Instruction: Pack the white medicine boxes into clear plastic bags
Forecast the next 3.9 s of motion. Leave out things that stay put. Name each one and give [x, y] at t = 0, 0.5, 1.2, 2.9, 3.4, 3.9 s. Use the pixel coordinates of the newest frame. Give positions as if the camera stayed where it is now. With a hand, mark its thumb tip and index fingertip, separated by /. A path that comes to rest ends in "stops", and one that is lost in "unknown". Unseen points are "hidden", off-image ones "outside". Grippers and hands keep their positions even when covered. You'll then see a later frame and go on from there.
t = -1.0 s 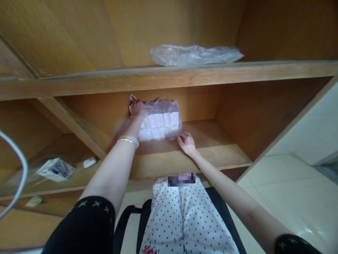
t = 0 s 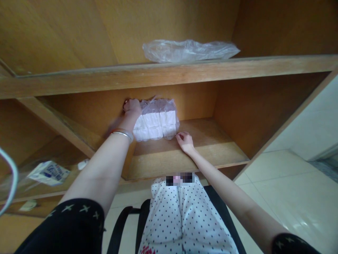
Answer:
clear plastic bag: [137, 115] [137, 116] [158, 153] [167, 149] [170, 146] [179, 141]
stack of white and blue medicine boxes: [140, 122] [140, 122] [159, 160] [171, 145] [173, 144] [181, 141]
right hand: [178, 136]/[176, 138] [177, 136]/[175, 139] [174, 137]/[172, 140] [189, 156]/[192, 158] [184, 155]/[177, 139] [192, 136]/[187, 131]

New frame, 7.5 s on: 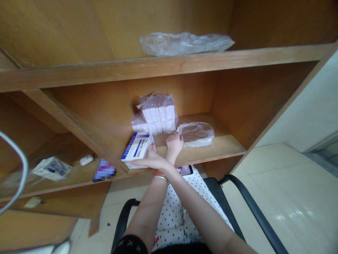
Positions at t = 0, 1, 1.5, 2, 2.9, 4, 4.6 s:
clear plastic bag: [195, 134] [196, 134] [196, 134] [194, 133] [176, 126] [180, 130] [179, 129]
left hand: [181, 136]/[179, 136] [180, 136]/[178, 136] [180, 136]/[178, 137] [189, 146]/[188, 146] [166, 130]/[172, 128] [171, 131]/[176, 127] [173, 132]/[173, 125]

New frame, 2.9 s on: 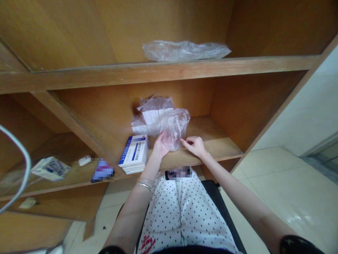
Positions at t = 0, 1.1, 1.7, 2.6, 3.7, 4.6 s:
clear plastic bag: [176, 128] [179, 133] [178, 131] [187, 129] [193, 133] [184, 130]
left hand: [165, 132]/[171, 130] [171, 133]/[175, 130] [172, 134]/[172, 128] [173, 137]/[171, 135] unknown
right hand: [181, 141]/[188, 148] [181, 144]/[185, 148] [183, 143]/[184, 144] [209, 131]/[207, 131] [214, 133]/[214, 129] [210, 135]/[208, 129]

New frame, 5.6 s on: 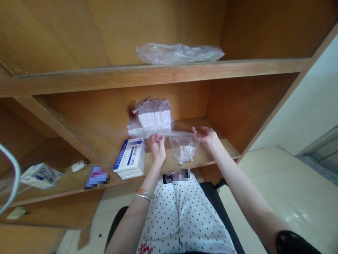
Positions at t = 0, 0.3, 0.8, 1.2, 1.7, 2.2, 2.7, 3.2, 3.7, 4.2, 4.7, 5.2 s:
clear plastic bag: [184, 146] [186, 144] [184, 141] [183, 143] [184, 144] [193, 143] [197, 147] [202, 146] [207, 143] [204, 141] [209, 142] [208, 141]
left hand: [164, 137]/[163, 138] [181, 150]/[179, 148] [179, 145]/[180, 144] [177, 145]/[179, 143] [179, 148]/[179, 147] [165, 146]/[163, 148] [170, 150]/[172, 150] [179, 141]/[179, 139] [193, 150]/[192, 144] [201, 157]/[200, 147] [199, 152]/[200, 150] [197, 154]/[198, 148]
right hand: [200, 130]/[198, 127] [210, 131]/[210, 127] [201, 149]/[200, 142] [190, 155]/[191, 144] [202, 145]/[199, 144] [226, 140]/[226, 140] [219, 166]/[218, 166] [215, 157]/[214, 150] [218, 152]/[221, 147] [218, 146]/[218, 137] [228, 149]/[227, 142] [223, 149]/[225, 145]

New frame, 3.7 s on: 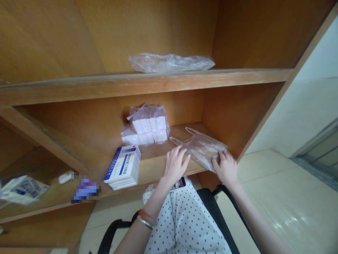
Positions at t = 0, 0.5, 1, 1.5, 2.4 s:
left hand: [189, 157]/[188, 150] [198, 164]/[197, 153] [195, 159]/[196, 157] [194, 161]/[194, 155] [190, 156]/[189, 159]
right hand: [214, 158]/[218, 153] [214, 153]/[214, 143] [224, 155]/[223, 147] [220, 155]/[221, 151] [204, 152]/[207, 145]

